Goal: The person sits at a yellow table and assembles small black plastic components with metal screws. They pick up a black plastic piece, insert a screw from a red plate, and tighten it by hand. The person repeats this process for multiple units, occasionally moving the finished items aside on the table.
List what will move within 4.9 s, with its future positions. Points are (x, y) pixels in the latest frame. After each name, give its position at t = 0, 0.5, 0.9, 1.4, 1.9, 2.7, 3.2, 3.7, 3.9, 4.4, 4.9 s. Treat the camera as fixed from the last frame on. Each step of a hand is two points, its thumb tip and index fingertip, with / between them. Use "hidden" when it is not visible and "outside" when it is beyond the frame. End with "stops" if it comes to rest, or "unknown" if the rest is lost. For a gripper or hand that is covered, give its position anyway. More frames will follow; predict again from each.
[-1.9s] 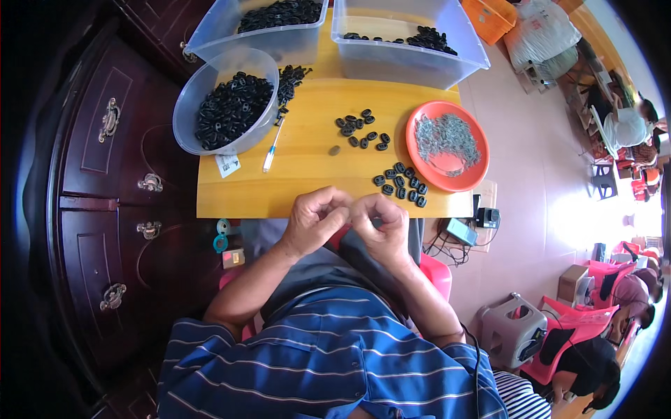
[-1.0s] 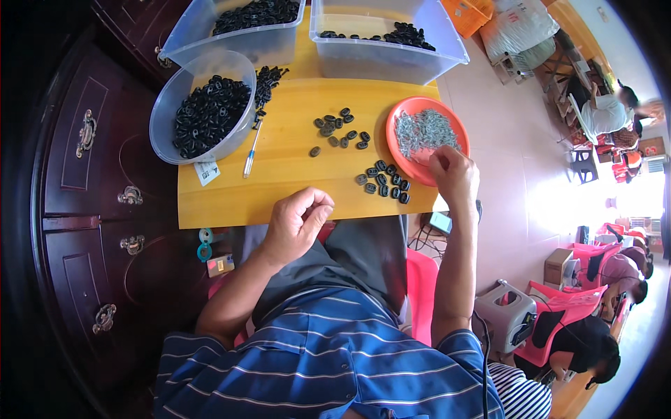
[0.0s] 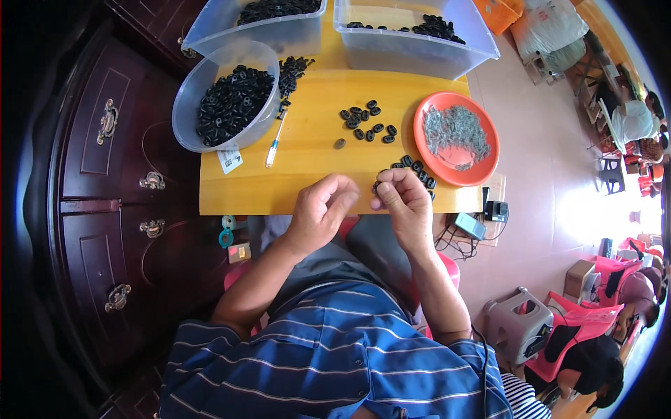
black oval plastic piece: (340, 144) (340, 144) (340, 144) (340, 144) (341, 144) hidden hidden hidden hidden (375, 179) (370, 175)
left hand: (353, 197)/(352, 196) (360, 184)/(359, 185) (363, 185)/(360, 186) (364, 191)/(361, 189) (341, 158)/(340, 140) (370, 190)/(366, 183) (402, 226)/(399, 215) (388, 220)/(400, 216) (395, 225)/(405, 216) (370, 184)/(372, 173) (366, 177)/(370, 166)
right hand: (381, 185)/(379, 180) (375, 192)/(377, 181) (374, 194)/(376, 183) (373, 193)/(377, 185) (381, 187)/(386, 179) (398, 180)/(403, 172) (401, 175)/(403, 169) (406, 172)/(409, 165) (404, 172)/(407, 166) (395, 178)/(400, 170) (384, 183)/(389, 176)

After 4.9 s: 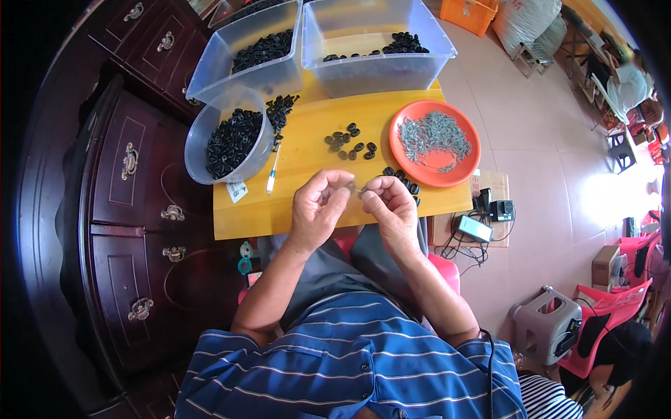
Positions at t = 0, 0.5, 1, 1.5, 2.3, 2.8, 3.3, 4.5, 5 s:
batch of assembled black cord locks: (404, 181) (404, 181) (404, 181) (404, 181) (404, 181) (404, 181) (400, 187) (403, 208) (415, 215)
left hand: (347, 191)/(349, 180) (350, 195)/(355, 185) (357, 201)/(362, 179) (359, 199)/(363, 178) (358, 196)/(362, 185) (367, 203)/(369, 184) (391, 208)/(391, 173) (401, 217)/(404, 181) (416, 227)/(424, 193)
right hand: (366, 194)/(369, 187) (364, 195)/(366, 187) (369, 190)/(362, 192) (375, 187)/(368, 190) (372, 189)/(367, 194) (373, 191)/(370, 192) (411, 229)/(396, 228) (418, 214)/(399, 209) (418, 215)/(392, 212)

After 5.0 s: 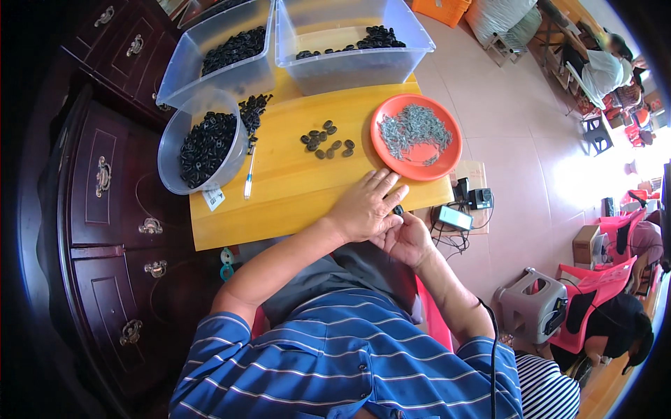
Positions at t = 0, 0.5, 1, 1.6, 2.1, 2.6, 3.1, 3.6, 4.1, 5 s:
batch of assembled black cord locks: (397, 211) hidden hidden hidden (310, 155) hidden hidden hidden hidden hidden
left hand: (398, 222)/(405, 188) (404, 237)/(415, 214) (405, 245)/(414, 227) (399, 267)/(411, 248) (269, 222)/(270, 209) (245, 256)/(243, 252) (235, 242)/(253, 248) (227, 218)/(244, 228) (225, 234)/(239, 244) (295, 258)/(293, 257)
right hand: (399, 209)/(373, 208) (400, 204)/(386, 201) (398, 214)/(390, 215) (405, 227)/(397, 222) (322, 123)/(306, 128) (242, 75)/(236, 84) (353, 199)/(349, 194) (344, 175)/(343, 170) (346, 178)/(346, 171) (387, 169)/(382, 167)

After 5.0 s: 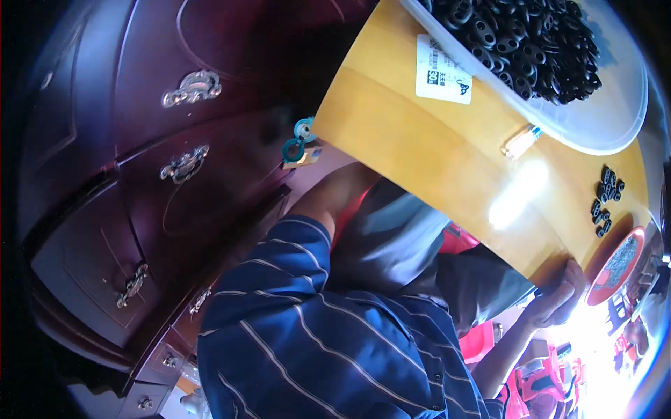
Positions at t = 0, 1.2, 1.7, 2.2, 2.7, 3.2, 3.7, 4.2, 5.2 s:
black oval cord lock: hidden hidden hidden hidden (343, 180) (364, 240) (512, 294) hidden hidden
left hand: (395, 161)/(393, 154) (401, 163)/(400, 157) (398, 161)/(395, 155) (378, 154)/(376, 147) (339, 196)/(339, 184) (359, 251)/(359, 241) (482, 316)/(513, 283) unknown
right hand: (571, 287)/(571, 267) (562, 296)/(558, 283) (558, 294)/(556, 283) (554, 267)/(556, 264) (501, 263)/(486, 249) (539, 235)/(541, 212) (522, 263)/(526, 233) (496, 256)/(473, 237) (629, 312)/(634, 258)

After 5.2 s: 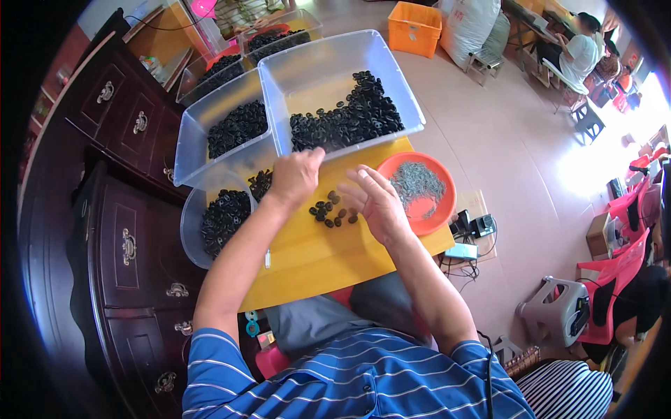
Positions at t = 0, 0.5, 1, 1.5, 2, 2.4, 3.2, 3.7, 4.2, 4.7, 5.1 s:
handful of black oval plastic shells: hidden hidden hidden hidden hidden (340, 108) (324, 104) (294, 96) (315, 203) (332, 221) (329, 234)
left hand: (316, 160)/(316, 160) (345, 167)/(332, 140) (353, 130)/(328, 112) (365, 136)/(344, 121) (358, 131)/(344, 123) (345, 112)/(334, 113) (328, 106)/(320, 109) (306, 94)/(305, 104) (324, 203)/(319, 208) (338, 222)/(328, 216) (301, 222)/(300, 207)
right hand: (363, 172)/(356, 169) (357, 169)/(351, 172) (355, 172)/(348, 173) (355, 162)/(351, 164) (356, 159)/(354, 159) (351, 143)/(360, 147) (341, 118)/(348, 128) (348, 154)/(349, 151) (349, 221)/(356, 198) (345, 211)/(351, 190) (348, 201)/(349, 184)

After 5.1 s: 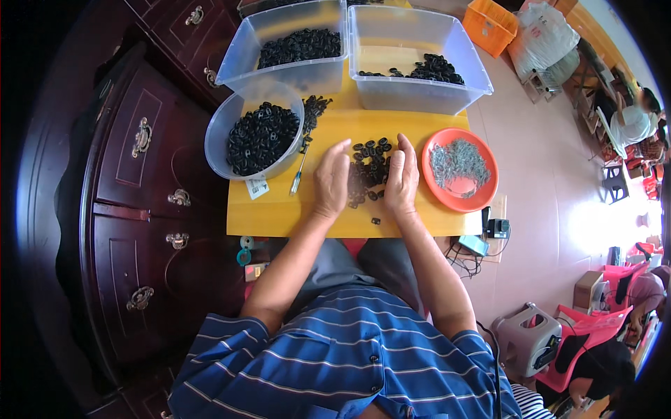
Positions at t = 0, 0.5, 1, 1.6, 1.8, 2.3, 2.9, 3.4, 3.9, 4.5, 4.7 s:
red plate of small metal parts: (460, 170) (460, 170) (460, 170) (460, 170) (460, 170) (460, 170) (460, 170) (460, 170) (459, 170) (439, 170) (435, 167)
handful of black oval plastic shells: (367, 178) (369, 175) (374, 184) (378, 173) (374, 174) (376, 174) (382, 173) stops
left hand: (344, 157)/(347, 143) (347, 139)/(358, 128) (373, 130)/(376, 121) (369, 157)/(370, 143) (352, 137)/(357, 124) (368, 125)/(376, 111) (349, 183)/(359, 164) (363, 178)/(365, 157) (431, 182)/(432, 176) (451, 199)/(449, 194) (450, 193)/(446, 189)
right hand: (399, 153)/(402, 137) (391, 140)/(388, 125) (386, 136)/(383, 122) (389, 158)/(389, 140) (400, 149)/(399, 133) (384, 127)/(384, 116) (389, 192)/(395, 172) (390, 195)/(395, 172) (493, 193)/(501, 187) (472, 200)/(483, 189) (466, 196)/(479, 185)

